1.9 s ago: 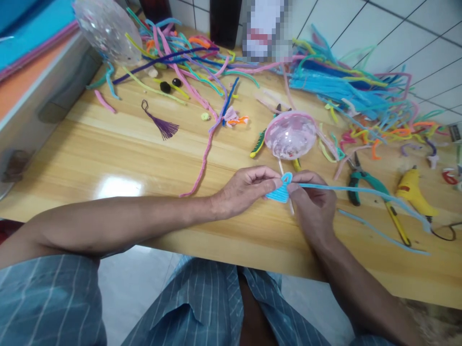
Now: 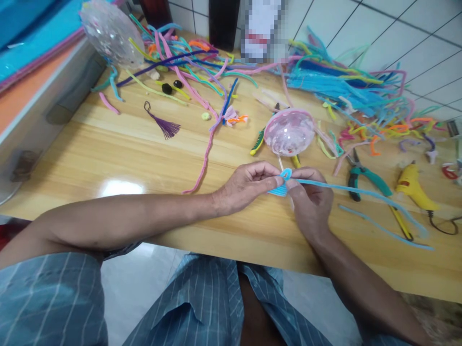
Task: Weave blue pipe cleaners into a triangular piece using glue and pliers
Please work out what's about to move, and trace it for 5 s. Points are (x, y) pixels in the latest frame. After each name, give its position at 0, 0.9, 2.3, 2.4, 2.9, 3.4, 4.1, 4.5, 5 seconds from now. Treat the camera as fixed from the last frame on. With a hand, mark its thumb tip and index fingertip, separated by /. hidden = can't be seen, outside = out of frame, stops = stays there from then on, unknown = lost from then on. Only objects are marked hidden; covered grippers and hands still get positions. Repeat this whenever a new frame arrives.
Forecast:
blue woven pipe cleaner triangle with long tail: (282, 185) (280, 187) (282, 184) (281, 182) (282, 169) (283, 176) (278, 177) stops
yellow hot glue gun: (414, 186) (414, 186) (414, 186) (414, 186) (414, 185) outside (331, 207) (326, 212) (324, 210)
left hand: (292, 187)/(282, 182) (292, 184)/(278, 182) (293, 193)/(280, 184) (289, 188)/(278, 183) (286, 177)/(278, 173) (289, 183)/(279, 180) (277, 181)/(275, 183) stops
right hand: (286, 179)/(288, 180) (298, 208)/(290, 215) (302, 195)/(298, 194) (342, 188)/(330, 189) (416, 197)/(442, 200) (429, 162)/(434, 170) (326, 205)/(321, 193) (324, 208)/(319, 199) (322, 208)/(319, 199)

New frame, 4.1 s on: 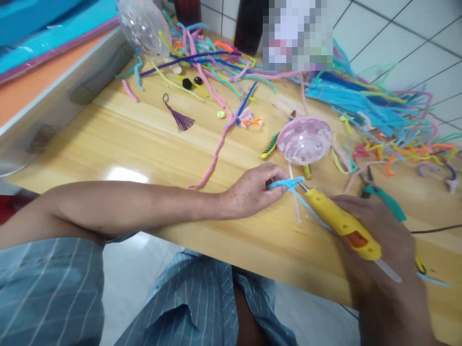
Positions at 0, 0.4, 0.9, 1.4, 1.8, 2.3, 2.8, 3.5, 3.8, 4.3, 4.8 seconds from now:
yellow hot glue gun: (341, 223) (336, 227) (333, 224) (333, 225) (333, 224) (333, 224) (333, 224) outside (454, 218) (444, 222) (444, 222)
right hand: (335, 220)/(331, 207) (333, 223)/(328, 212) (331, 222)/(328, 212) (329, 222)/(329, 215) (330, 220)/(327, 215) (330, 221)/(329, 216) (330, 220)/(328, 217) (441, 208)/(455, 209) (427, 220)/(436, 225) (321, 209)/(315, 200) (298, 197)/(298, 204)

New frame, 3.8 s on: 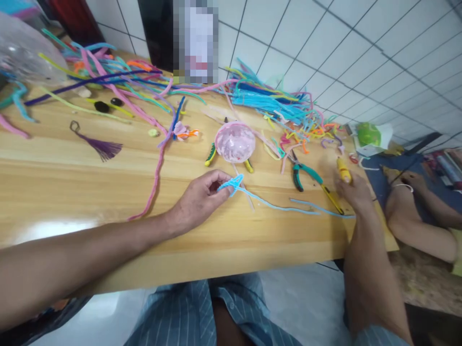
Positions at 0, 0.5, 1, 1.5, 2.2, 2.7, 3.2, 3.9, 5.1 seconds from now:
blue woven pipe cleaner triangle with long tail: (232, 184) (233, 184) (234, 183) (228, 190) (226, 178) (236, 188) (225, 183) (232, 173) (236, 185)
yellow hot glue gun: (344, 171) (330, 177) stops
left hand: (235, 189)/(234, 187) (235, 189)/(233, 188) (232, 188)/(233, 188) (239, 192)/(236, 192) (245, 193)/(237, 200) (241, 185)/(234, 190) (229, 192)/(220, 179) (237, 181)/(233, 184) (240, 190)/(240, 184)
right hand: (335, 177)/(340, 179) (262, 194)/(258, 189) (242, 191)/(246, 196) (242, 195)/(245, 203) (244, 200)/(246, 207) (245, 197)/(247, 197) (246, 190)/(247, 191) (250, 186)/(254, 185) (246, 190)/(248, 192)

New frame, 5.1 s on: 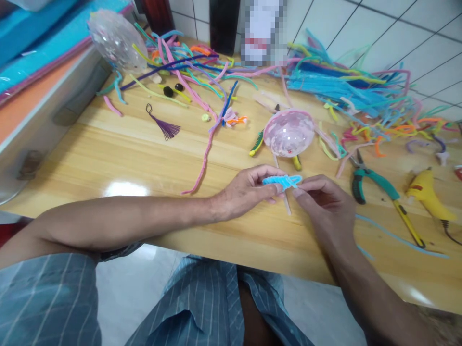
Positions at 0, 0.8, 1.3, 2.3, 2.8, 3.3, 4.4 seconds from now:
left hand: (291, 187)/(287, 181) (294, 187)/(282, 183) (294, 187)/(281, 185) (293, 185)/(283, 185) (300, 194)/(286, 186) (298, 195)/(287, 188) (295, 191)/(284, 189)
right hand: (293, 189)/(296, 191) (286, 190)/(290, 193) (284, 192)/(288, 196) (282, 190)/(284, 193) (285, 192)/(289, 193) (288, 193)/(291, 195) (285, 192)/(291, 198)

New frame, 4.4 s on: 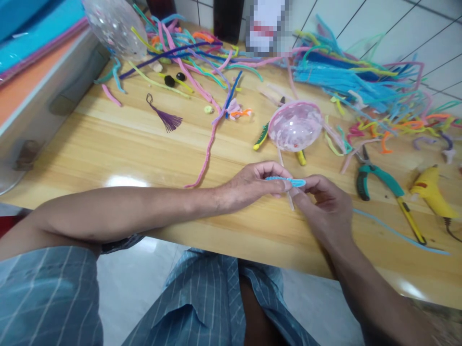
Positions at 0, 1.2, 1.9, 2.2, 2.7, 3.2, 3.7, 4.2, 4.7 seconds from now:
blue woven pipe cleaner triangle with long tail: (287, 182) (289, 187) (289, 189) (289, 183) (287, 191) (286, 189) (285, 190) (283, 194) (283, 195)
left hand: (303, 185)/(289, 184) (306, 186)/(289, 185) (306, 191)/(291, 185) (304, 197)/(292, 182) (303, 189)/(291, 188) (301, 184)/(287, 184) (302, 184)/(287, 185) (299, 185)/(287, 187) (297, 184)/(288, 187)

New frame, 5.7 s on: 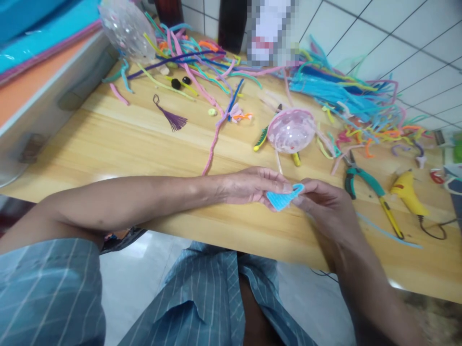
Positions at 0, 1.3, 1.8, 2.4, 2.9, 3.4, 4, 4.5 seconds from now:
blue woven pipe cleaner triangle with long tail: (282, 199) (281, 210) (282, 208) (283, 206) (291, 190) (285, 197) (281, 196) (284, 186)
left hand: (297, 189)/(292, 191) (296, 205)/(292, 206) (299, 202)/(295, 201) (297, 204)/(290, 198) (301, 200)/(295, 187) (294, 195)/(289, 193) (297, 188)/(283, 190) (288, 196)/(282, 192)
right hand: (286, 199)/(293, 197) (292, 207)/(289, 200) (291, 206)/(290, 200) (291, 206)/(291, 201) (291, 194)/(298, 181) (286, 197)/(291, 180) (288, 192)/(292, 177) (284, 192)/(293, 180)

